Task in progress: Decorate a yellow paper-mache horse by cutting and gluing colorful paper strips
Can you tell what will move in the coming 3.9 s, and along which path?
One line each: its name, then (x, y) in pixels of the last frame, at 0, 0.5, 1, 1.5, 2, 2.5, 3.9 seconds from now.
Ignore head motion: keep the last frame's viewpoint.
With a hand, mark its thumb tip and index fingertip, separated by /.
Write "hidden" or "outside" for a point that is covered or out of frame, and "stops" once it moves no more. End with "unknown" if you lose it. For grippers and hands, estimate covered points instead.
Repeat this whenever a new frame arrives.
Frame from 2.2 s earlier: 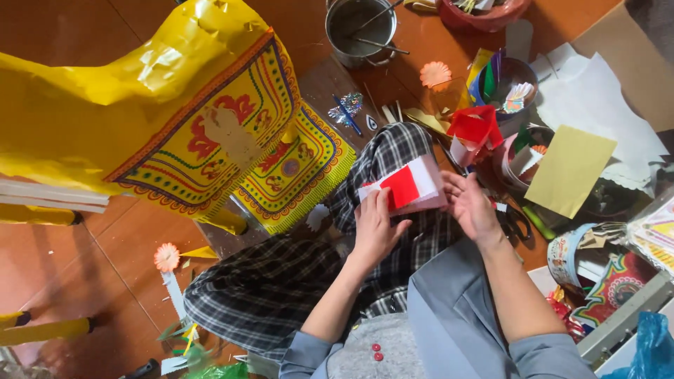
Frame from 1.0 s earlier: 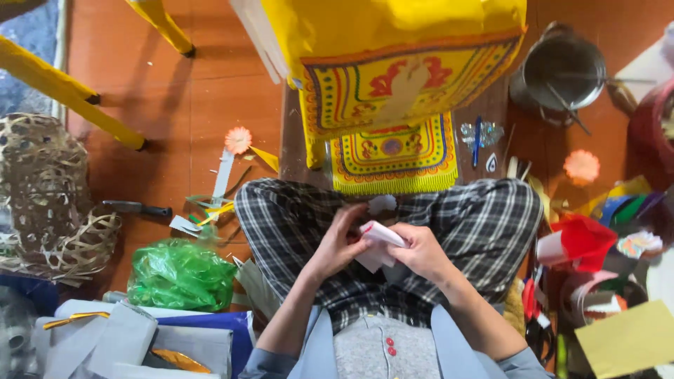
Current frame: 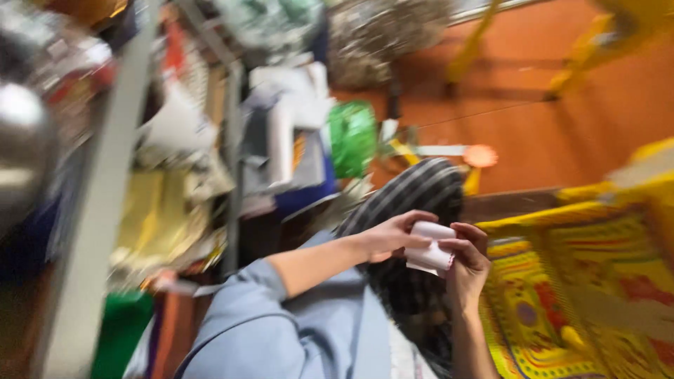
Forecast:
folded stack of white-backed red paper: (430, 246) (292, 218) (191, 241) (137, 321) hidden hidden hidden
left hand: (429, 242)/(436, 220) (297, 211)/(288, 203) (183, 230)/(184, 223) (121, 300)/(117, 284) (153, 305)/(146, 301) (354, 236)/(355, 219) outside
right hand: (442, 246)/(441, 247) (434, 257)/(425, 247) (445, 251)/(442, 248) (447, 254)/(444, 254) (450, 255)/(448, 254) (467, 271)/(466, 266) outside

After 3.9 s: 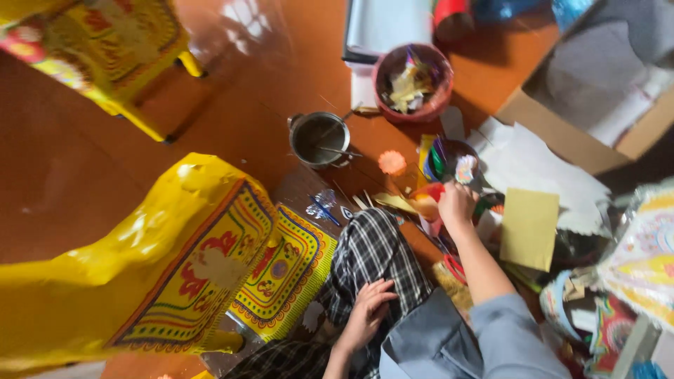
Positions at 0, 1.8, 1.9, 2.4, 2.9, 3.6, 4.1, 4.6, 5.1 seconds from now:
red paper strip with serrated edge: (430, 203) outside outside outside outside (277, 325) (290, 370) outside (295, 378)
left hand: (386, 303)/(396, 298) (248, 368)/(274, 330) (257, 358)/(278, 327) (273, 366)/(283, 333) (289, 358)/(300, 336) (248, 377)/(248, 368) outside outside/(312, 372) (306, 367)/(306, 359)
right hand: (445, 193)/(446, 190) outside outside outside/(246, 378) (263, 366)/(255, 371) (305, 273)/(309, 272) (332, 301)/(323, 303) (307, 335)/(296, 361) (279, 371)/(279, 362)

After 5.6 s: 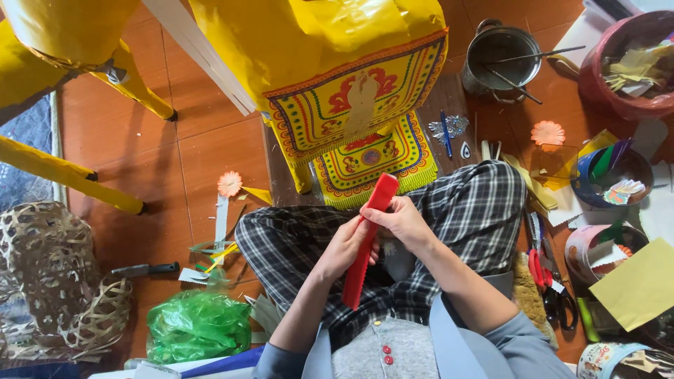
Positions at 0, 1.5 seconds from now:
red paper strip with serrated edge: (369, 238) (403, 204)
left hand: (368, 219)/(381, 225) (391, 217)/(398, 228)
right hand: (358, 215)/(363, 214) (381, 216)/(383, 216)

